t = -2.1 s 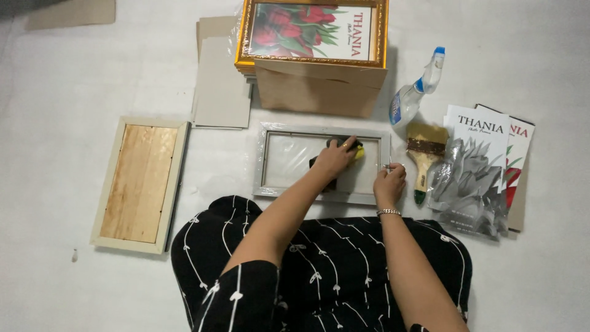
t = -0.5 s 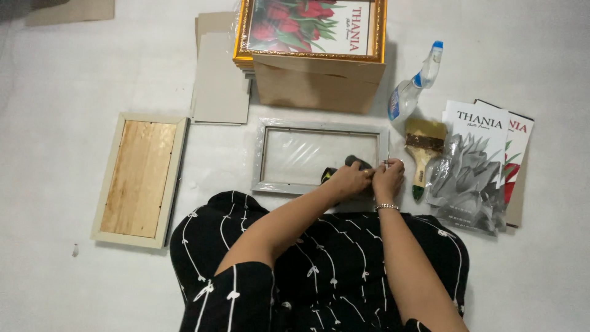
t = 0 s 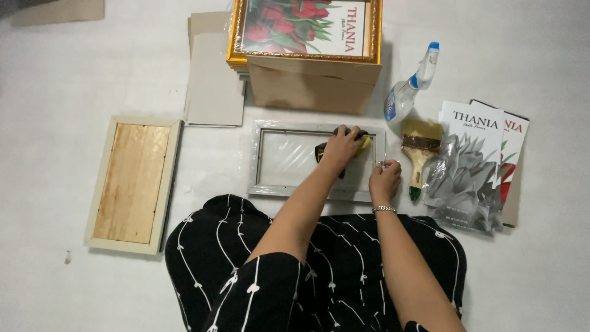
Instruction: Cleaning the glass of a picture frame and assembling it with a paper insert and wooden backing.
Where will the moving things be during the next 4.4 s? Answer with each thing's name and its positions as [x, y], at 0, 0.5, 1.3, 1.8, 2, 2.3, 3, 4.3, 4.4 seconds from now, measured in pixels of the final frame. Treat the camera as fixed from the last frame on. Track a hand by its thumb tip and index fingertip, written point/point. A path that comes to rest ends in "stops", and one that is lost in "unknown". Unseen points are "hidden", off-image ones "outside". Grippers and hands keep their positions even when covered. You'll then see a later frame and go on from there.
black and yellow cloth: [344, 149] [328, 181] [304, 161] [293, 182] [287, 170] [285, 147] [278, 151] [344, 155] [358, 156]
left hand: [357, 146]/[361, 140] [337, 186]/[344, 175] [311, 157]/[317, 150] [297, 180]/[305, 173] [292, 167]/[301, 160] [287, 141]/[293, 135] [278, 148]/[282, 141] [356, 149]/[357, 142] [372, 156]/[375, 150]

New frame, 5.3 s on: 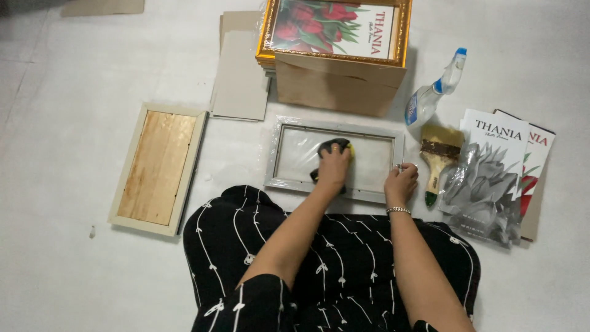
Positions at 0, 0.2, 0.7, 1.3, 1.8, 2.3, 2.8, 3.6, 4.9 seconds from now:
black and yellow cloth: [334, 160] [370, 166] [298, 161] [354, 174] [318, 171] [310, 170] [364, 177] [360, 180] [323, 179]
left hand: [343, 155]/[344, 154] [382, 166]/[382, 167] [303, 157]/[309, 156] [364, 169]/[367, 168] [328, 167]/[331, 165] [318, 165]/[323, 164] [374, 177]/[377, 174] [369, 184]/[372, 180] [331, 182]/[335, 176]

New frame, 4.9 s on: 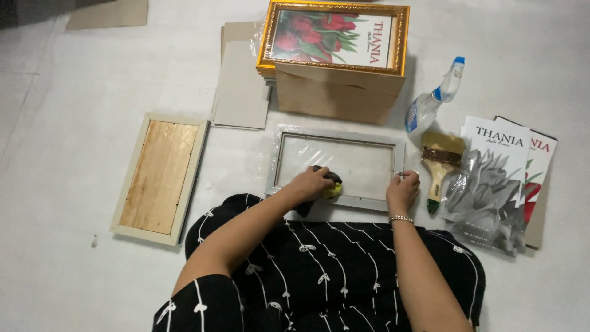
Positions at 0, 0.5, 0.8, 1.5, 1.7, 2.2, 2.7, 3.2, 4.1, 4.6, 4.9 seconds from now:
black and yellow cloth: [320, 187] [304, 157] [292, 182] [298, 161] [294, 175] [305, 163] [324, 167] [296, 158] [366, 169] [305, 165] [359, 171]
left hand: [328, 190]/[332, 185] [312, 156]/[315, 150] [296, 182]/[301, 176] [300, 156]/[298, 152] [296, 174]/[295, 168] [308, 169]/[308, 146] [315, 156]/[309, 144] [286, 174]/[277, 157] [279, 177]/[275, 156] [277, 172]/[276, 157] [283, 176]/[264, 158]
right hand: [398, 176]/[405, 173] [399, 176]/[406, 174] [399, 175]/[407, 173] [400, 176]/[407, 173] [400, 177]/[407, 174] [391, 185]/[404, 170] [349, 172]/[358, 159] [288, 171]/[290, 152] [361, 171]/[367, 156] [297, 173]/[291, 160] [357, 175]/[352, 167]

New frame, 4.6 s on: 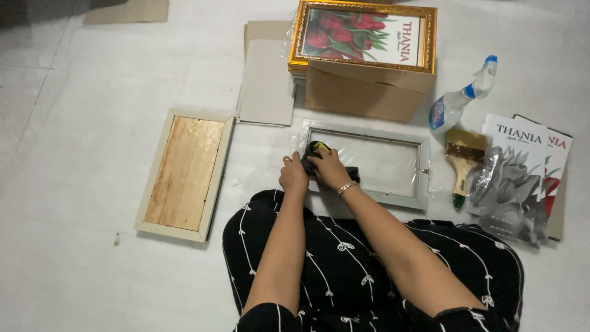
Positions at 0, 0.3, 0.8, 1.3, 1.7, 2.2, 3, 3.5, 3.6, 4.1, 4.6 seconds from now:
black and yellow cloth: [324, 163] [379, 170] [363, 172] [346, 172] [411, 188] [402, 165] [350, 178] [337, 177] [335, 174] [328, 176] [331, 146]
left hand: [298, 170]/[296, 154] [302, 174]/[282, 156] [304, 158]/[268, 157] [307, 164]/[267, 154] [310, 165]/[267, 153] [312, 165]/[267, 153] [311, 166]/[268, 153] [312, 164]/[268, 154] [311, 163]/[268, 154] [303, 156]/[269, 156] [304, 158]/[269, 155]
right hand: [317, 171]/[310, 158] [376, 173]/[371, 165] [359, 176]/[354, 167] [344, 175]/[335, 173] [407, 191]/[400, 182] [396, 162]/[396, 150] [349, 187]/[338, 180] [334, 182]/[323, 178] [333, 178]/[323, 175] [326, 180]/[315, 175] [326, 146]/[319, 137]

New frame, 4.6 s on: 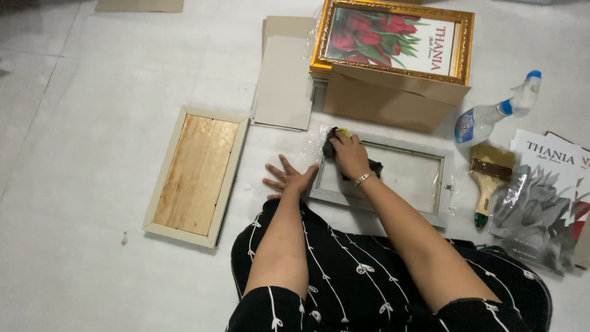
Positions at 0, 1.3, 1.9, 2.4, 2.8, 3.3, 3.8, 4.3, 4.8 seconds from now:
black and yellow cloth: [345, 150] [340, 165] [401, 183] [343, 178] [422, 179] [389, 170] [367, 162] [415, 186] [415, 191]
gray picture frame with glass: [383, 177] [383, 177] [383, 177] [383, 177] [383, 177] [383, 177] [383, 177] [372, 164] [374, 162]
left hand: [316, 162]/[279, 156] [317, 164]/[278, 154] [316, 162]/[276, 155] [320, 166]/[277, 155] [322, 172]/[276, 154] [321, 175]/[278, 153] [314, 175]/[295, 160] [302, 177]/[292, 171] [311, 175]/[296, 166]
right hand: [340, 150]/[333, 140] [334, 173]/[326, 163] [398, 187]/[390, 170] [341, 182]/[331, 176] [420, 184]/[416, 173] [379, 166]/[383, 157] [364, 174]/[358, 161] [425, 171]/[431, 162] [429, 187]/[429, 183]

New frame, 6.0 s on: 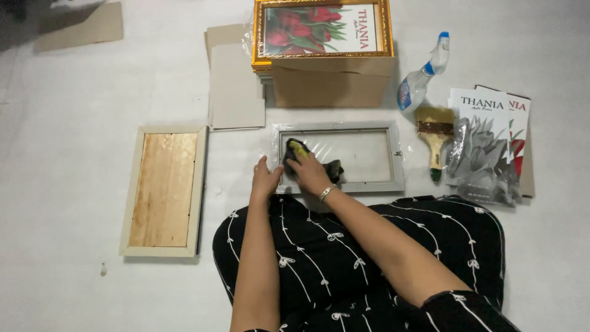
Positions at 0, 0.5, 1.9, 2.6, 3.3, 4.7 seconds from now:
black and yellow cloth: [306, 161] [360, 154] [415, 158] stops
grayscale tulip paper insert: [480, 147] [480, 147] [490, 131] [428, 117] [325, 158] [328, 154]
left hand: [283, 166]/[265, 159] [282, 171]/[268, 165] [276, 167]/[264, 161] [277, 164]/[267, 162] [277, 171]/[271, 159] [283, 175]/[278, 153]
right hand: [297, 175]/[288, 160] [359, 159]/[353, 150] [507, 156]/[512, 154] [418, 126]/[415, 119] [347, 179]/[340, 178] [366, 169]/[363, 158]

